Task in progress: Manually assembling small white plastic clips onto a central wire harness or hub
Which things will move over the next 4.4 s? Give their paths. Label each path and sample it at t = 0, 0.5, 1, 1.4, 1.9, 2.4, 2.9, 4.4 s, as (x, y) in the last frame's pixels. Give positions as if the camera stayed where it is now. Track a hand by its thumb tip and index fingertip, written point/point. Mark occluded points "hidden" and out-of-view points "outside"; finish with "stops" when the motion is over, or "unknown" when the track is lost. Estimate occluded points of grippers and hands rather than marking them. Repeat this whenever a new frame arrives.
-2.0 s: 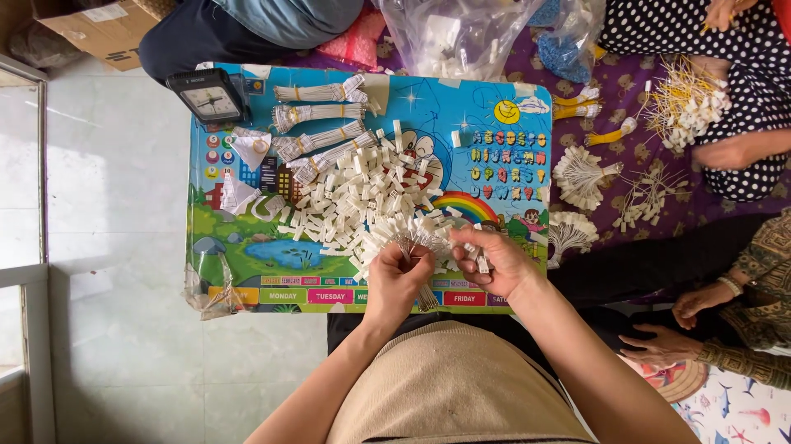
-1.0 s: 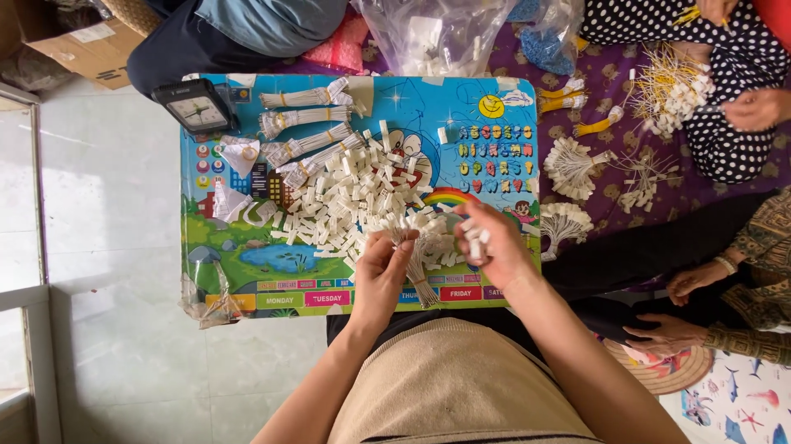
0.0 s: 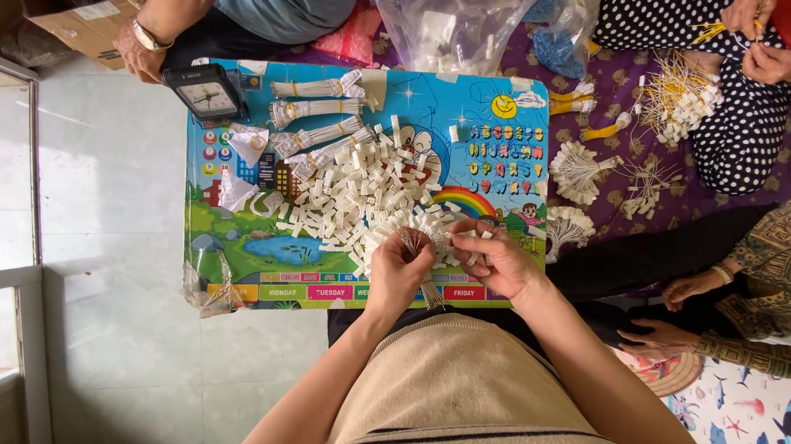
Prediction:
handful of small white plastic clips: (477, 247) (481, 237) (477, 243) (485, 248) (474, 257) (474, 264) (467, 271) (478, 255)
left hand: (431, 249)/(428, 260) (434, 249)/(430, 263) (437, 256)/(438, 260) (419, 249)/(431, 244) (429, 249)/(429, 253) (437, 252)/(436, 257) (441, 256)/(441, 256) (437, 254)/(434, 254)
right hand: (456, 239)/(454, 228) (460, 246)/(460, 231) (449, 252)/(449, 241) (470, 224)/(461, 218) (462, 235)/(450, 235) (455, 226)/(449, 236) (444, 234)/(440, 244) (457, 243)/(448, 245)

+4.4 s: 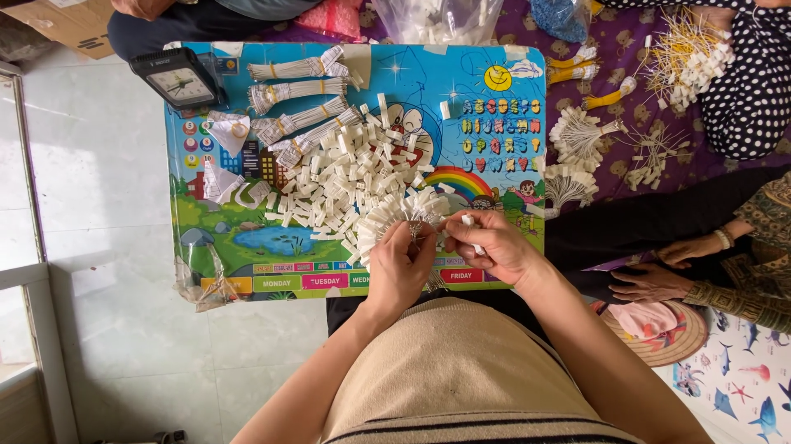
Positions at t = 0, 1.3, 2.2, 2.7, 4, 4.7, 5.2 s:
handful of small white plastic clips: (473, 237) (478, 242) (478, 242) (473, 246) (496, 229) (483, 240) (474, 253)
left hand: (430, 237)/(427, 238) (440, 240)/(434, 245) (438, 237)/(435, 253) (433, 236)/(438, 250) (416, 234)/(427, 223) (441, 237)/(442, 241) (440, 238)/(443, 239)
right hand: (451, 225)/(442, 228) (453, 220)/(443, 220) (458, 216)/(445, 214) (449, 219)/(438, 215) (487, 200)/(473, 194) (472, 224)/(457, 208) (454, 231)/(443, 219)

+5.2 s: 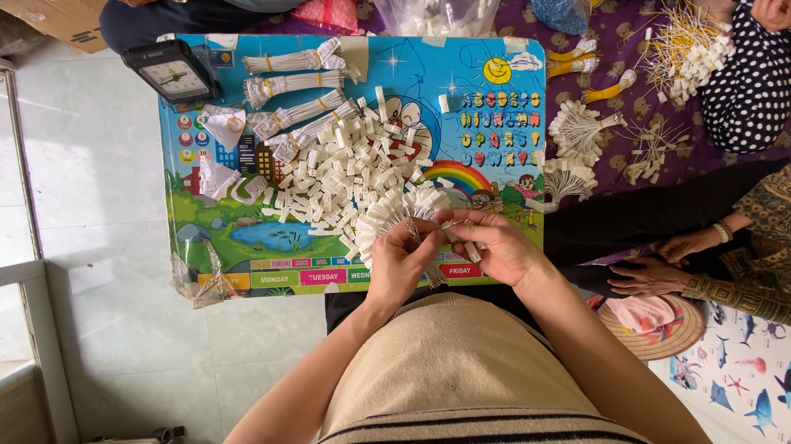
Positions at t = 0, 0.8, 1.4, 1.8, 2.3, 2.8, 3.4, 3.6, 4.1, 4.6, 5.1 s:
handful of small white plastic clips: (472, 249) (476, 240) (469, 244) (467, 245) (466, 244) (461, 242) (473, 229) (472, 234) (478, 243) (477, 252) (483, 247)
right hand: (452, 227)/(441, 215) (463, 215)/(461, 210) (455, 217)/(450, 207) (447, 218)/(441, 210) (451, 212)/(446, 205) (459, 208)/(452, 206) (469, 205)/(454, 203) (463, 213)/(449, 208) (458, 212)/(448, 218) (448, 229)/(441, 225) (459, 229)/(453, 222)

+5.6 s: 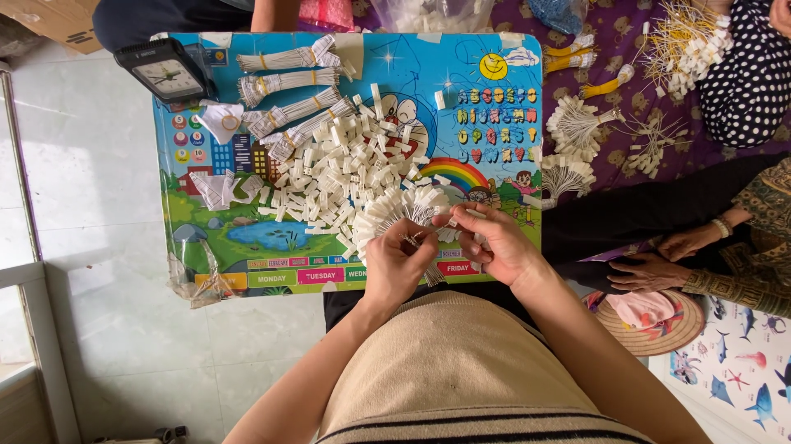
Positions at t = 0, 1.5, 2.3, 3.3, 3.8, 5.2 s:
handful of small white plastic clips: (478, 242) (496, 236) (486, 247) (474, 235) hidden (474, 236)
left hand: (433, 236)/(432, 240) (428, 229)/(431, 223) (446, 237)/(442, 240) (427, 221)/(432, 220) (428, 225)/(433, 229) (438, 228)/(433, 237)
right hand: (454, 211)/(449, 207) (485, 196)/(475, 203) (462, 205)/(463, 213) (465, 193)/(447, 208) (452, 221)/(444, 190) (454, 211)/(451, 208)

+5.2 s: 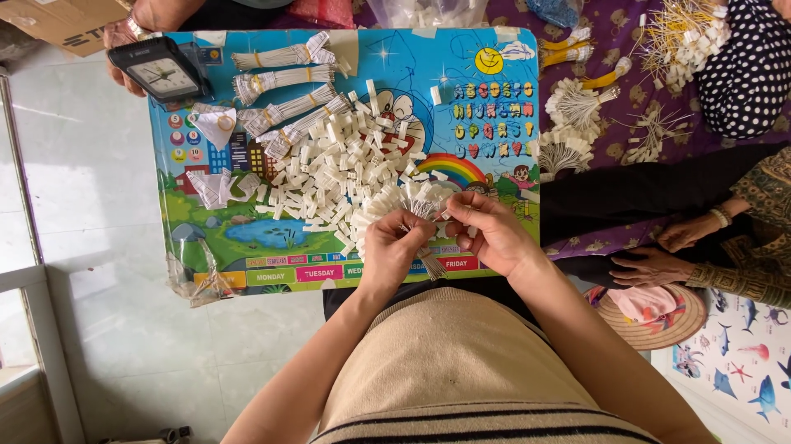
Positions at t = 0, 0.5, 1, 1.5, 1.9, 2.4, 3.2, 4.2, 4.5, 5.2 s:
handful of small white plastic clips: (472, 231) (472, 228) (471, 221) (468, 222) (491, 200) (469, 211) (476, 211) (477, 210) (473, 211) (468, 210)
left hand: (436, 223)/(431, 232) (431, 228)/(429, 236) (434, 223)/(431, 233) (438, 227)/(437, 231) (425, 220)/(433, 213) (437, 234)/(435, 235) (441, 229)/(441, 230) (442, 227)/(443, 226) stops
right hand: (452, 206)/(449, 202) (452, 202)/(453, 203) (446, 209)/(451, 209) (444, 213)/(450, 213) (490, 200)/(485, 186) (459, 215)/(451, 207) (454, 217)/(456, 216) (457, 215)/(457, 215) (452, 215)/(454, 214) (449, 212)/(448, 211)

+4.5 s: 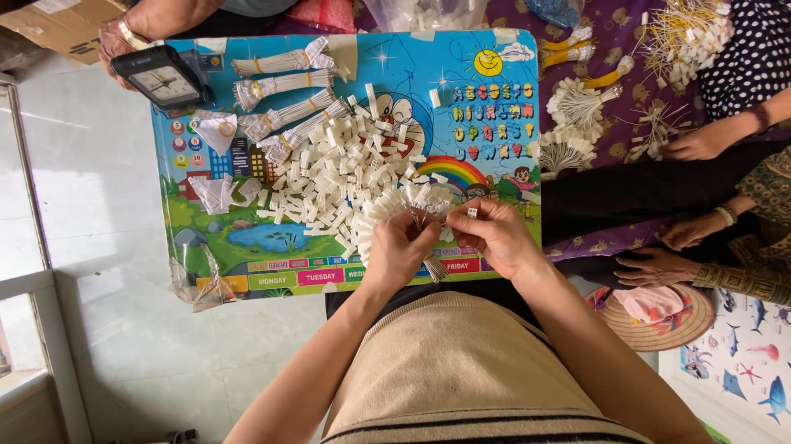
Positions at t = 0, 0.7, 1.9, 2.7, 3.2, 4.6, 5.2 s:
right hand: (452, 218)/(453, 216) (448, 214)/(448, 214) (471, 201)/(457, 205) (452, 212)/(447, 216) (463, 205)/(454, 203) (471, 226)/(463, 214) (465, 217)/(457, 218)

